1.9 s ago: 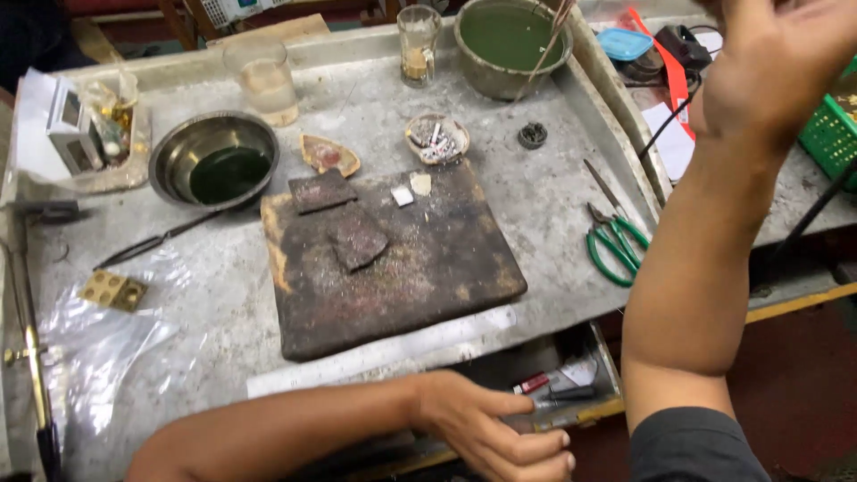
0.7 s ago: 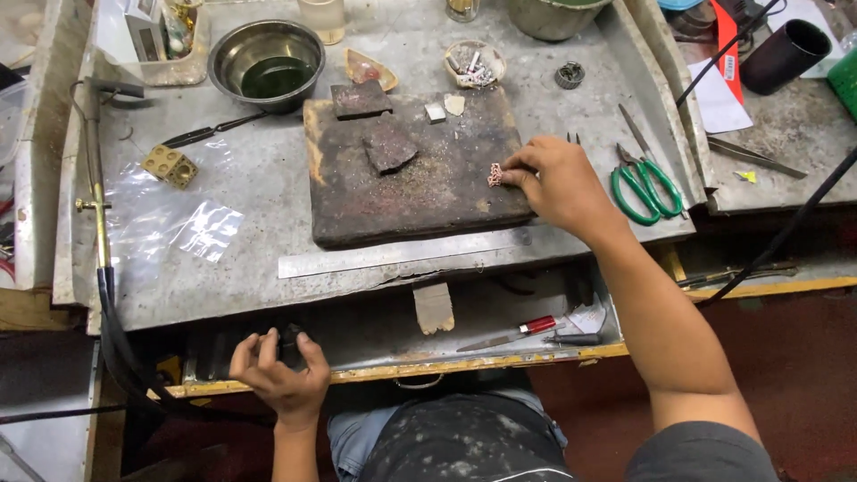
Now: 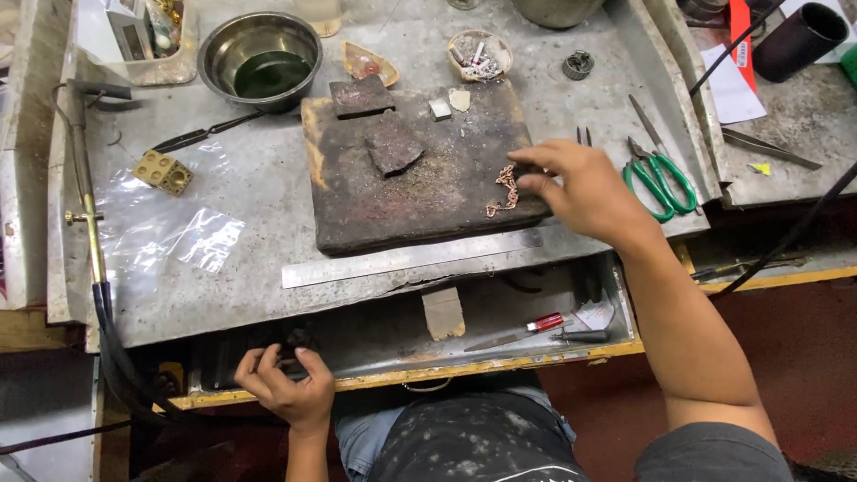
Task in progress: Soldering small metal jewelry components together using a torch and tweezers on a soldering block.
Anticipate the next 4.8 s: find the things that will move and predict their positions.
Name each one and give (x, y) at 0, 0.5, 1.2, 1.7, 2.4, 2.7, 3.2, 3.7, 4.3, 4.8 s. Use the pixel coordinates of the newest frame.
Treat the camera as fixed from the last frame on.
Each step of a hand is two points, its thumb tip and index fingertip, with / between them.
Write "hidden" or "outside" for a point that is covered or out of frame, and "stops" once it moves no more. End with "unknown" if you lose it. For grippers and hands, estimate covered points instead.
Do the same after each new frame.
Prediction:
thin copper chain: (505, 189) (508, 178) (507, 189) (506, 202) (507, 144) (505, 121) (448, 163) outside outside outside
left hand: (289, 353)/(276, 348) (290, 353)/(276, 348) (312, 331)/(304, 336) (341, 297)/(330, 294) (505, 169)/(505, 158) (495, 118)/(494, 121) (497, 76)/(483, 77) outside outside outside
right hand: (524, 182)/(510, 154) (535, 139)/(526, 134) (525, 184)/(508, 153) (514, 212)/(510, 199) (505, 153)/(512, 120) (521, 121)/(522, 113) (538, 58)/(520, 47) (489, 19)/(477, 31) (509, 33)/(501, 39) (508, 48)/(505, 39)

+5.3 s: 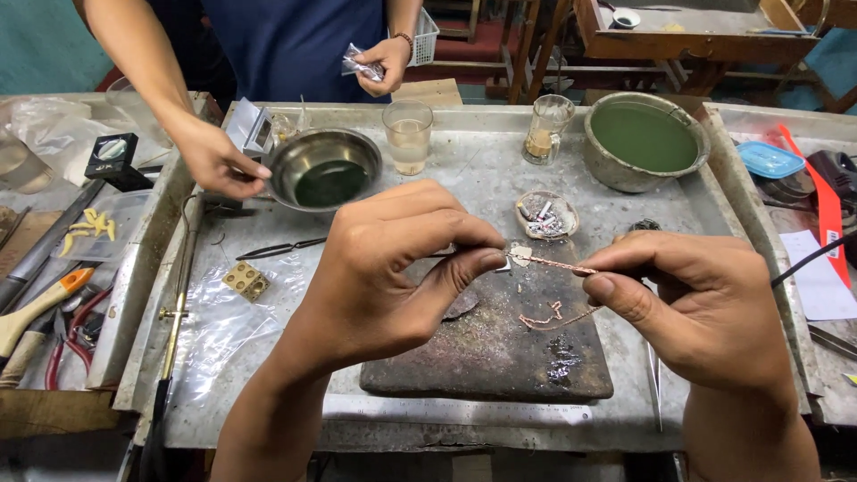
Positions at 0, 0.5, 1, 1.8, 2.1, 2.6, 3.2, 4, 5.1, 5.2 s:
thin copper chain: (556, 265) (555, 265) (512, 234) (377, 192) (326, 185) (329, 167) (375, 187) (552, 282) (592, 259) (611, 253)
left hand: (507, 251)/(499, 254) (501, 254)/(503, 252) (414, 205)/(415, 206) (38, 122)/(51, 123) outside outside outside (494, 230)/(499, 210) (577, 289)/(580, 290) (568, 290)/(578, 289)
right hand: (588, 280)/(589, 269) (588, 283)/(591, 269) (598, 269)/(596, 262) (620, 246)/(623, 243) (638, 232)/(641, 224) (701, 192)/(706, 183) (712, 167)/(713, 167) (579, 259)/(587, 247) (604, 237)/(618, 235) (653, 216)/(665, 225)

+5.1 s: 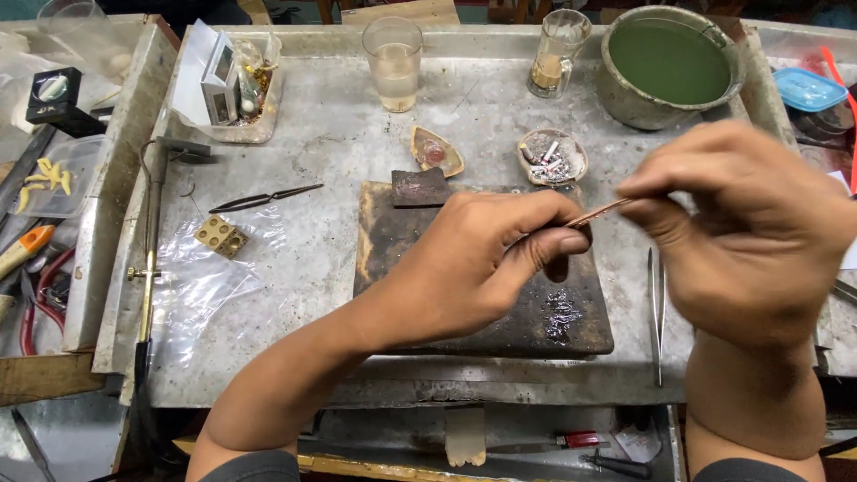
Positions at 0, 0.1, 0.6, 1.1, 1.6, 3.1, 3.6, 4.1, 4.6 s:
thin copper chain: (600, 210) (623, 202) (571, 221) (514, 285) (625, 224) (676, 217) (602, 264) (593, 287) (555, 296)
rectangular dark slab: (419, 187) (419, 187) (419, 187) (419, 187) (419, 187) (434, 275) stops
irregular dark slab: hidden hidden hidden hidden (440, 246) (417, 221) stops
left hand: (580, 248)/(583, 248) (569, 248)/(580, 246) (565, 236)/(574, 232) (534, 233)/(519, 216) (447, 276)/(414, 223) (425, 305)/(410, 279) (403, 322)/(384, 286) outside (379, 481)/outside
right hand: (616, 183)/(633, 180) (679, 157)/(692, 167) (591, 233)/(574, 178) (543, 239)/(527, 242) (643, 203)/(626, 198) (720, 185)/(687, 177) (629, 226)/(617, 219) (627, 256)/(621, 241) (571, 289)/(560, 279)

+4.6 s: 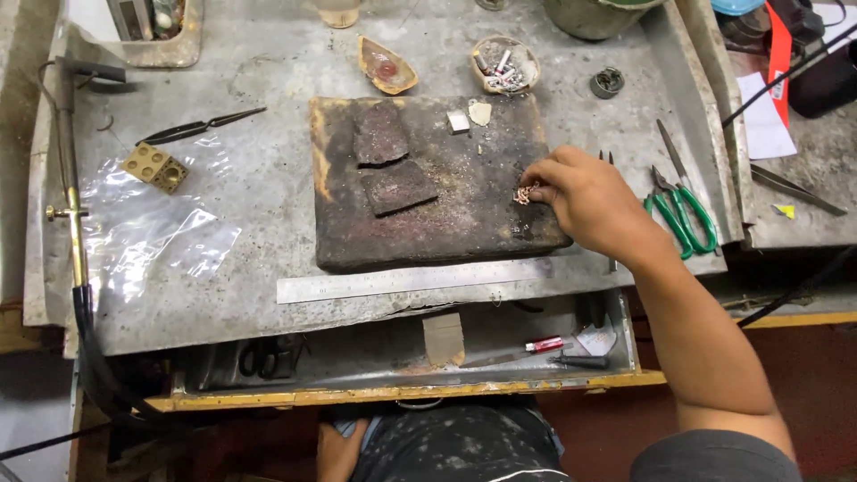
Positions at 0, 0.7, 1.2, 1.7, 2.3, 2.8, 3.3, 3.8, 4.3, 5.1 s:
thin copper chain: (524, 195) (531, 185) (554, 157) (537, 198) (610, 177) (547, 234) (610, 207) (554, 226) (610, 190) (612, 179)
right hand: (538, 190)/(526, 183) (567, 176)/(548, 151) (570, 159)/(562, 148) (558, 207)/(535, 175) (629, 166)/(628, 164) (546, 253)/(534, 212) (596, 206)/(608, 198) (551, 246)/(537, 214) (609, 199)/(608, 180) (600, 181)/(611, 177)

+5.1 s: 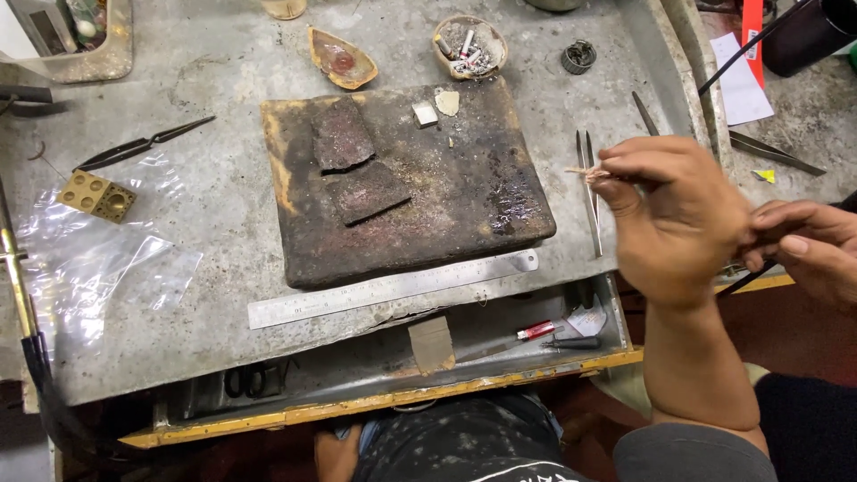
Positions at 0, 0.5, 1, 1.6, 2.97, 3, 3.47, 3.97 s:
thin copper chain: (591, 174) hidden hidden (499, 141) (508, 147) stops
right hand: (578, 174)/(590, 170) (532, 240)/(519, 217) (554, 119)/(555, 101) (515, 131)/(505, 133) (526, 133)/(512, 119) (525, 133)/(508, 118) (519, 147)/(506, 147) (549, 137)/(549, 97)

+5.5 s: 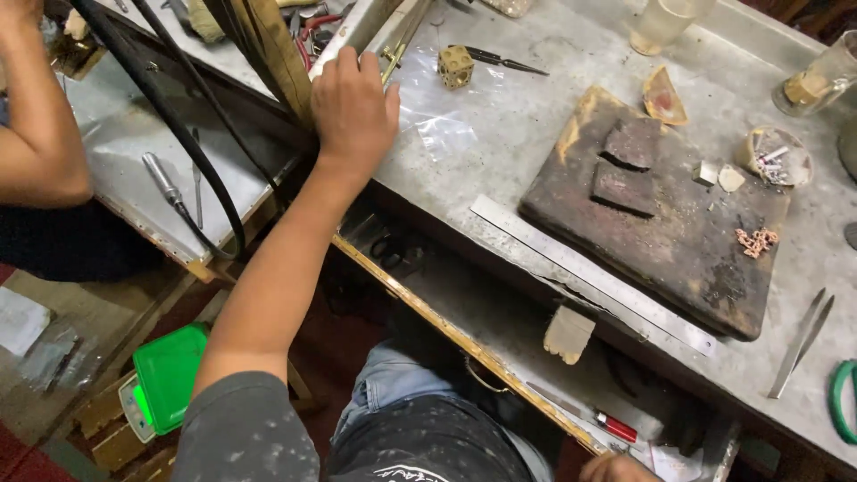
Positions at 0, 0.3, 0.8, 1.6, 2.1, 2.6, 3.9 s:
brass gas torch: (394, 56) (390, 28) outside outside (548, 45) (550, 55) (557, 67)
red lighter: (616, 427) (618, 426) (613, 421) (716, 406) (686, 223) (693, 191) hidden
left hand: (397, 89)/(376, 74) (357, 66)/(363, 62) outside outside/(511, 4) (503, 23)/(499, 43) (506, 31)/(498, 49) (523, 41)/(497, 60)

